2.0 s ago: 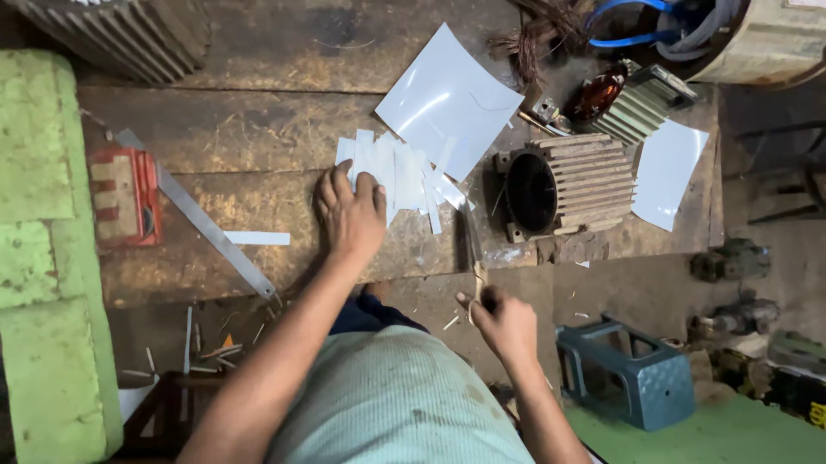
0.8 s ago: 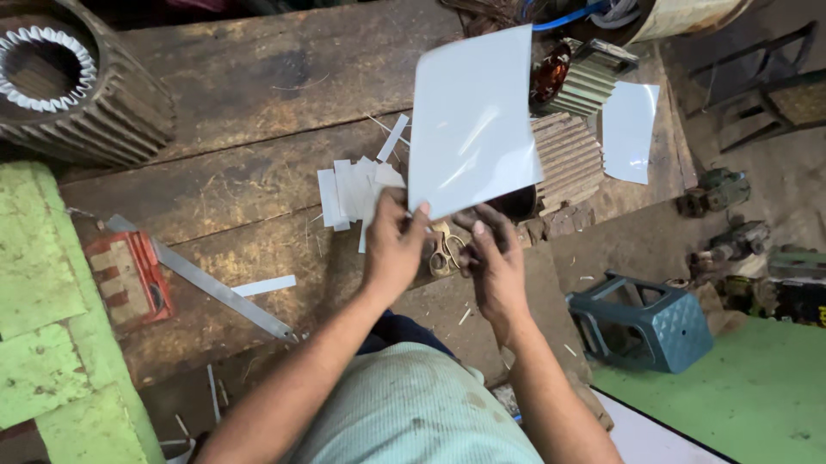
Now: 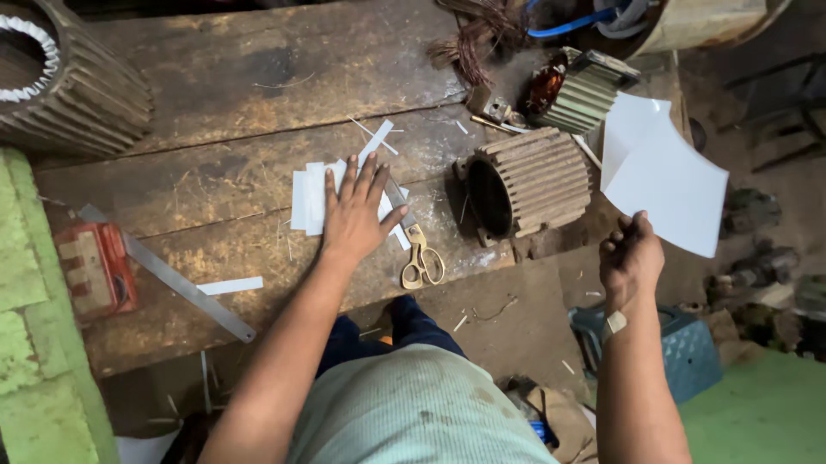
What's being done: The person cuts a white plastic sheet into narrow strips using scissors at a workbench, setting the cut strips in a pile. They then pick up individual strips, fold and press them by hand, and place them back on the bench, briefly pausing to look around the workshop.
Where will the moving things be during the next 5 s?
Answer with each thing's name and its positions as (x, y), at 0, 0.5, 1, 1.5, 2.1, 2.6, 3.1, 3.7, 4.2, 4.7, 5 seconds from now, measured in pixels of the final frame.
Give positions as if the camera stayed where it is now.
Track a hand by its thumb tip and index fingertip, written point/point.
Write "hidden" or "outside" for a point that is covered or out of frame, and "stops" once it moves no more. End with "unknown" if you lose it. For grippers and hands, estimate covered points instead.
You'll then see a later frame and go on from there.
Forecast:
brass-handled scissors: (413, 235) (413, 235) (413, 235) (413, 235) (413, 235) (308, 216) (395, 235) (490, 201) stops
large white plastic sheet: (669, 183) (636, 154) stops
pile of white plastic strips: (329, 196) (278, 236) (263, 250) (236, 251) (182, 272) (190, 268) (178, 260) (201, 271) stops
small beige finned motor housing: (527, 184) (527, 184) (537, 175) (445, 117) (368, 109) (370, 113) (370, 113) (372, 112) (349, 149) (306, 204) (305, 211)
white plastic strip: hidden hidden hidden hidden hidden hidden hidden hidden hidden (367, 287) (392, 291)
left hand: (403, 209)/(382, 166) (326, 232)/(313, 202) (370, 235)/(352, 198) (327, 259)/(309, 229) (298, 245)/(271, 211) (289, 269)/(287, 233) (273, 259)/(257, 226) (332, 78)/(317, 68) (299, 126)/(284, 115) (250, 188)/(245, 174) (240, 198)/(239, 195)
right hand: (645, 210)/(634, 214) (622, 174)/(593, 172) (558, 199)/(571, 165) (467, 136)/(489, 105) (389, 129)/(439, 106) (318, 246)/(303, 212) (414, 253)/(416, 234) (495, 218)/(506, 200) (352, 288)/(347, 266) (409, 306)/(387, 280) (428, 290)/(416, 273)

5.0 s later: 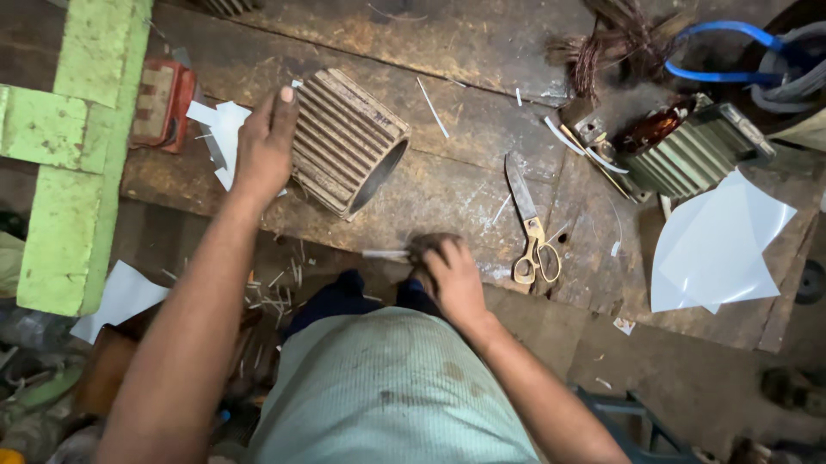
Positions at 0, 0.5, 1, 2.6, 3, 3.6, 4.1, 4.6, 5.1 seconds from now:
brass-handled scissors: (532, 228) (532, 228) (532, 228) (532, 228) (532, 228) (532, 228) (532, 228) (524, 224) (498, 265)
small beige finned motor housing: (346, 142) (328, 146) stops
white plastic strip: (387, 255) (433, 259) (421, 272) (414, 247) (408, 261) (398, 288) (407, 301) (415, 249) (420, 216)
left hand: (289, 94)/(296, 97) (396, 203)/(389, 180) (420, 259)/(424, 246) (389, 266)/(376, 224) (406, 256)/(400, 242) (382, 286)/(381, 273) (391, 292)/(391, 279) (445, 219)/(449, 212) (426, 265)/(436, 233)
right hand: (421, 273)/(418, 250) (464, 251)/(468, 244) (446, 280)/(453, 264) (445, 246)/(450, 226) (414, 253)/(419, 237) (407, 300)/(414, 294) (412, 314)/(419, 301) (504, 262)/(504, 237) (496, 269)/(504, 248)

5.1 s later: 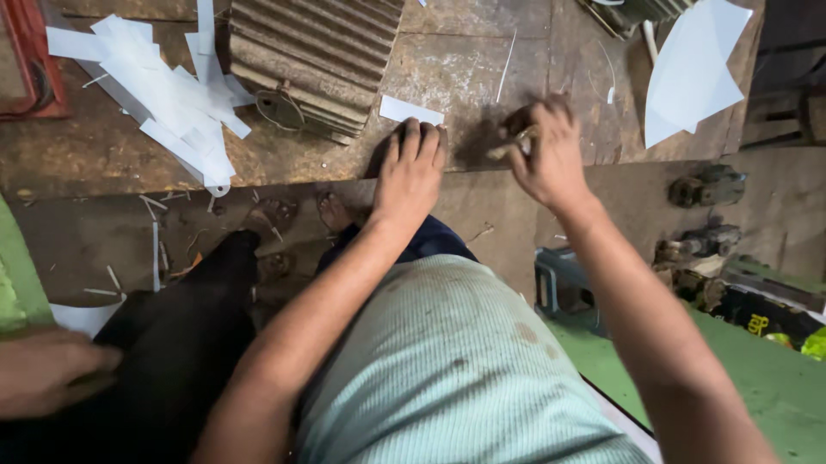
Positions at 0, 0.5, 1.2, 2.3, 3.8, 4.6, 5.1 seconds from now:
brass-handled scissors: (514, 139) (464, 98) (476, 101) (485, 112) (501, 92) stops
white plastic strip: (412, 112) (411, 113) (403, 115) (401, 109) (458, 115) (395, 71) (390, 68)
left hand: (432, 165)/(435, 126) (431, 167)/(435, 131) (432, 151)/(451, 132) (440, 134)/(434, 126) (427, 118)/(433, 95) (349, 194)/(342, 184) (332, 201)/(321, 188)
right hand: (513, 144)/(518, 118) (465, 117)/(471, 101) (469, 114)/(482, 102) (475, 116)/(487, 108) (468, 137)/(488, 91) (374, 71)/(380, 59) (397, 86)/(400, 55)

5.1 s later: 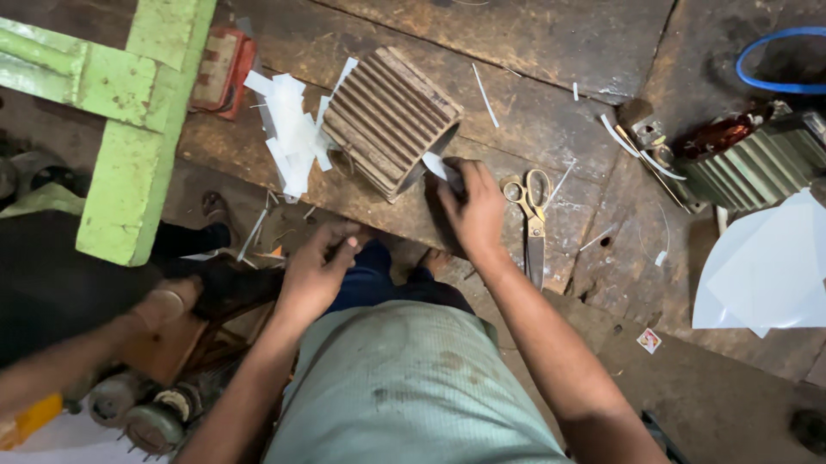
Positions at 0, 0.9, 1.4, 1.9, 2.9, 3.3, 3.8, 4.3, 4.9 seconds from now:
small beige finned motor housing: (391, 122) (391, 122) (397, 124) (437, 153) (440, 156) (452, 161) (403, 134) stops
left hand: (354, 241)/(354, 230) (355, 188)/(298, 132) (388, 186)/(336, 119) (345, 149)/(345, 132) (376, 152)/(389, 132) (356, 137)/(354, 124) (262, 279)/(266, 280) (305, 274)/(311, 266) (276, 295)/(263, 287)
right hand: (440, 181)/(449, 161) (426, 169)/(437, 157) (450, 170)/(451, 161) (479, 196)/(484, 183) (507, 202)/(507, 194) (498, 196)/(500, 189) (451, 257)/(452, 245) (468, 367)/(472, 359) (539, 364)/(538, 351)

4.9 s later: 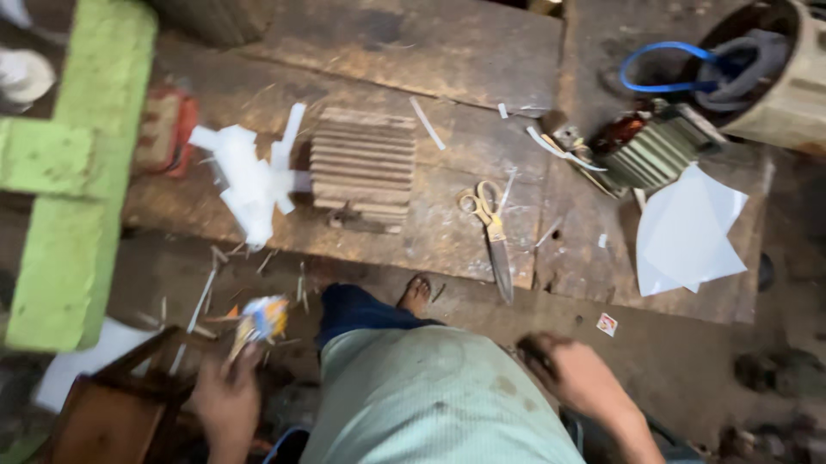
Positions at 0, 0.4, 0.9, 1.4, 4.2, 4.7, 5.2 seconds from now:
small colorful foil packet: (261, 320) (456, 320) (442, 334) (417, 341) hidden hidden (520, 382)
left hand: (252, 351)/(236, 345) (412, 347)/(402, 306) (407, 383)/(395, 361) (351, 375)/(362, 342) unknown
right hand: (527, 360)/(523, 348) (466, 335)/(465, 300) (462, 336)/(448, 297) (430, 337)/(437, 301) unknown

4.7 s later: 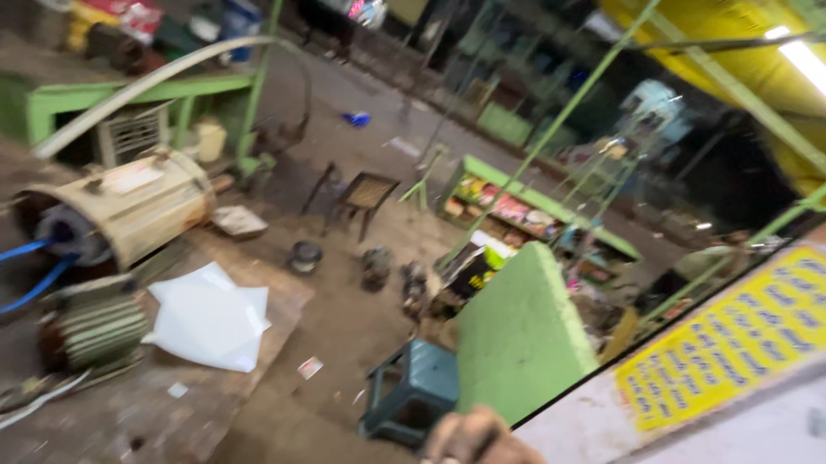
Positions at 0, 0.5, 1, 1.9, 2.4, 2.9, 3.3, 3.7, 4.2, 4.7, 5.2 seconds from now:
right hand: (535, 451)/outside outside outside (134, 268)/(126, 266) (183, 348)/(177, 344) outside outside outside outside outside outside

